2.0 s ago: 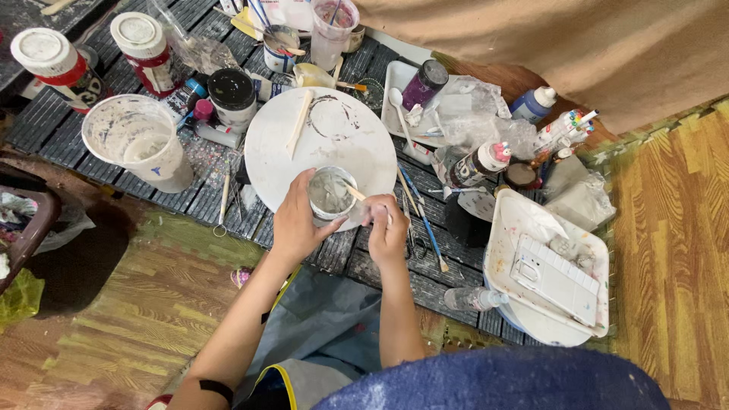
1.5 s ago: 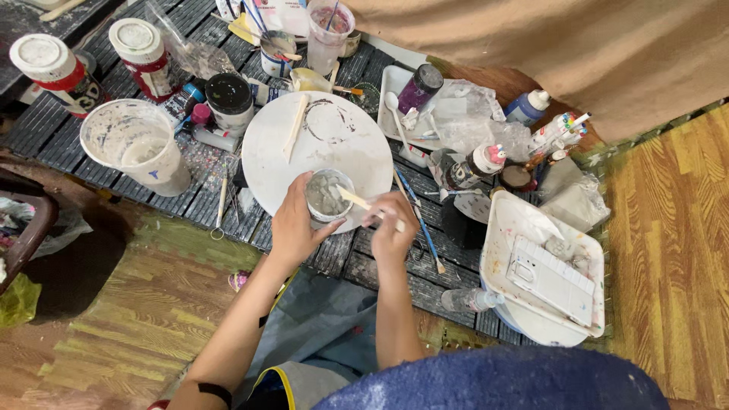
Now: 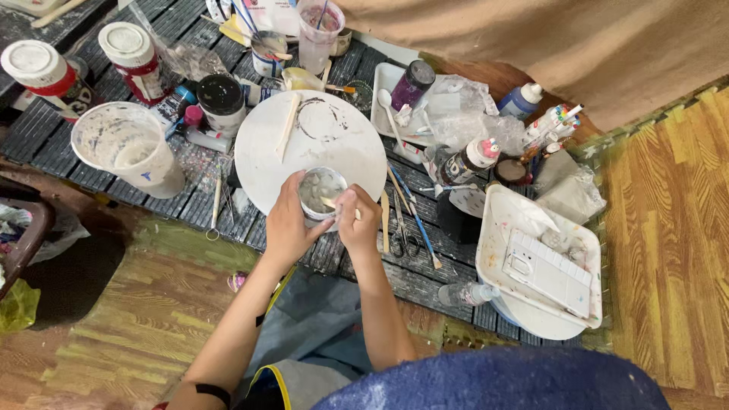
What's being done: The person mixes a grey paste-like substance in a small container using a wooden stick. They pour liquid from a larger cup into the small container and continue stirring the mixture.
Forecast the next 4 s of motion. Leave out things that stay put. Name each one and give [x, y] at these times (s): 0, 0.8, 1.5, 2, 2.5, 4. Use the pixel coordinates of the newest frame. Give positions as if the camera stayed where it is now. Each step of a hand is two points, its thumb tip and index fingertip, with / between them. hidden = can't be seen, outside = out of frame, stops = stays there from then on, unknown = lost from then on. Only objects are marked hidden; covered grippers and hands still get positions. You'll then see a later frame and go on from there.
flat wooden stirring stick: [336, 206] [338, 205] [342, 199] [337, 186] [334, 194] [341, 200]
left hand: [332, 221]/[298, 173] [333, 220]/[301, 175] [336, 220]/[303, 181] [336, 220]/[301, 184] [335, 217]/[301, 182] [336, 223]/[298, 188]
right hand: [351, 191]/[341, 208] [356, 189]/[345, 203] [365, 178]/[352, 193] [358, 170]/[345, 186] [344, 175]/[335, 191] [353, 188]/[344, 202]

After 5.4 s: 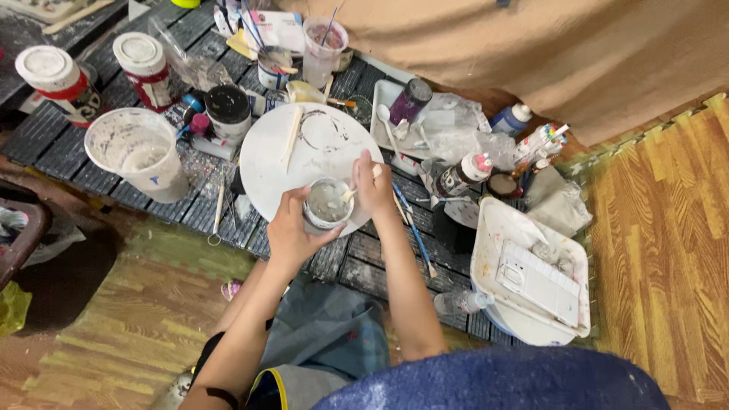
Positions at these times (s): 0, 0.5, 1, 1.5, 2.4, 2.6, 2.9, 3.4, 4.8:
flat wooden stirring stick: [357, 188] [364, 197] [378, 204] [376, 209] [369, 196] stops
small thin black tool: hidden hidden hidden hidden [406, 251] [413, 254] [416, 250] [428, 253] [367, 225]
left hand: [340, 227]/[305, 194] [341, 227]/[307, 192] [343, 228]/[307, 191] [341, 228]/[310, 186] [323, 240]/[319, 227] [332, 251]/[331, 239] [260, 217]/[259, 209] [227, 234]/[231, 222] [333, 228]/[326, 205]
right hand: [362, 155]/[358, 187] [378, 172]/[366, 200] [409, 197]/[391, 203] [389, 204]/[380, 208] [399, 249]/[407, 245] [407, 247]/[413, 246] [412, 247]/[422, 239] [426, 247]/[426, 241] [359, 226]/[357, 213]

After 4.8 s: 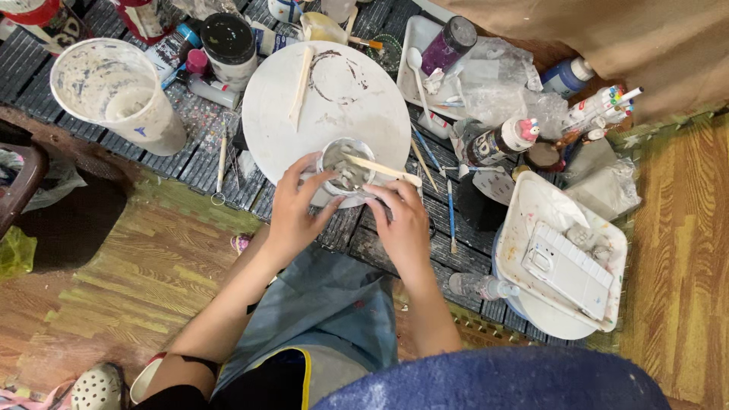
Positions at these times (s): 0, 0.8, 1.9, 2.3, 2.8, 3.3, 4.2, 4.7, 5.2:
small thin black tool: [377, 200] [367, 193] stops

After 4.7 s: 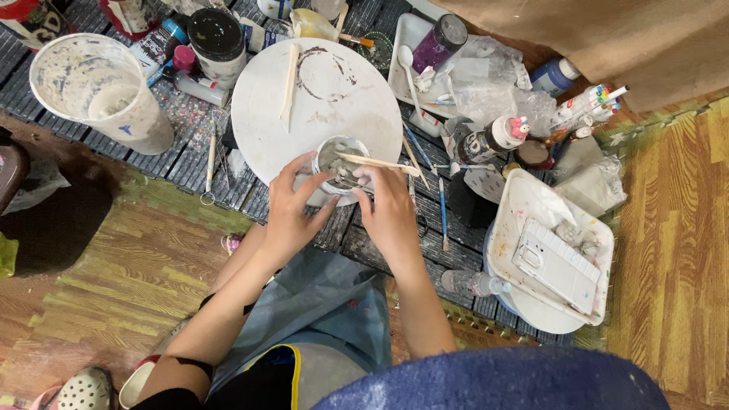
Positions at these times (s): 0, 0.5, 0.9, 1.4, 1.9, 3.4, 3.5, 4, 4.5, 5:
small thin black tool: [359, 188] [359, 187] [382, 187] [381, 192] [376, 193] [368, 185] [368, 183] [372, 186] [364, 184] [367, 182]
left hand: [335, 200]/[331, 174] [336, 202]/[330, 173] [320, 182]/[335, 169] [328, 168]/[328, 171] [339, 184]/[346, 166] [340, 168]/[341, 157] [333, 160]/[333, 146] [333, 169]/[332, 156] [341, 173]/[341, 157] [347, 178]/[351, 159]
right hand: [355, 190]/[361, 172] [355, 187]/[361, 177] [371, 184]/[383, 175] [372, 190]/[381, 185] [365, 191]/[376, 182] [359, 184]/[362, 175] [362, 180]/[363, 171] [362, 185]/[366, 173] [360, 185]/[356, 166] [363, 183]/[363, 171]

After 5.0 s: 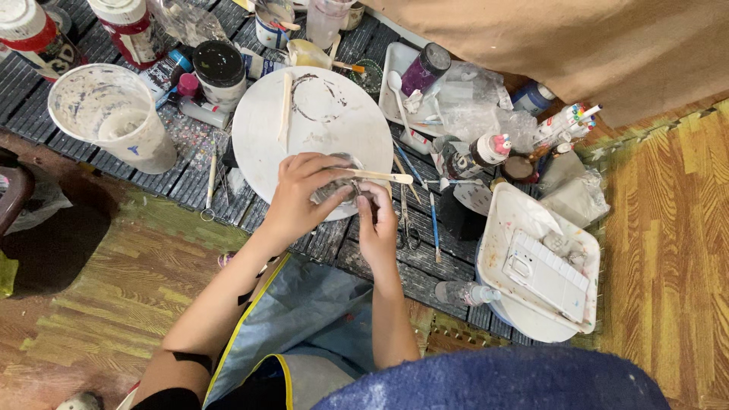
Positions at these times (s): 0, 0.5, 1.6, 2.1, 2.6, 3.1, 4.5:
flat wooden stirring stick: [375, 175] [375, 175] [375, 175] [375, 175] [375, 175] [375, 175] [359, 171]
small thin black tool: [363, 196] [366, 201] [397, 232] [395, 241] [420, 251] hidden hidden
left hand: [345, 191]/[348, 174] [349, 194]/[352, 184] [380, 232]/[381, 210] [361, 231]/[367, 220] [319, 207]/[323, 191] [262, 187]/[265, 178] [303, 219]/[306, 210]
right hand: [360, 197]/[359, 186] [362, 204]/[359, 194] [393, 232]/[396, 222] [388, 237]/[391, 235] [405, 235]/[409, 235] [322, 238]/[330, 228] [348, 162]/[354, 147]

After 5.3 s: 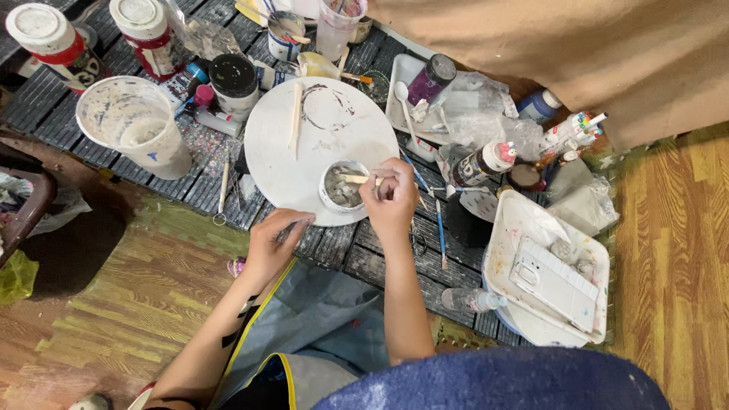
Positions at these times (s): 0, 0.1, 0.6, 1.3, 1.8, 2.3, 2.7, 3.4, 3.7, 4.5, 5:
flat wooden stirring stick: [364, 180] [364, 180] [363, 182] [373, 180] [382, 181] [384, 187] [378, 224] [379, 209] [356, 208] [355, 219] [375, 211]
left hand: [304, 224]/[309, 215] [297, 222]/[301, 213] [314, 207]/[313, 190] [352, 221]/[339, 154] [352, 222]/[339, 157] [349, 225]/[345, 164] [346, 227]/[347, 166] [350, 225]/[342, 163] [348, 225]/[342, 164] [345, 228]/[347, 168] [350, 229]/[347, 169]
right hand: [370, 176]/[385, 163] [365, 175]/[380, 161] [361, 182]/[359, 176] [367, 179]/[368, 173] [393, 196]/[391, 178] [401, 196]/[394, 192] [399, 223]/[390, 227] [404, 214]/[392, 215] [361, 218]/[360, 220] [361, 234]/[359, 228] [399, 207]/[387, 215]

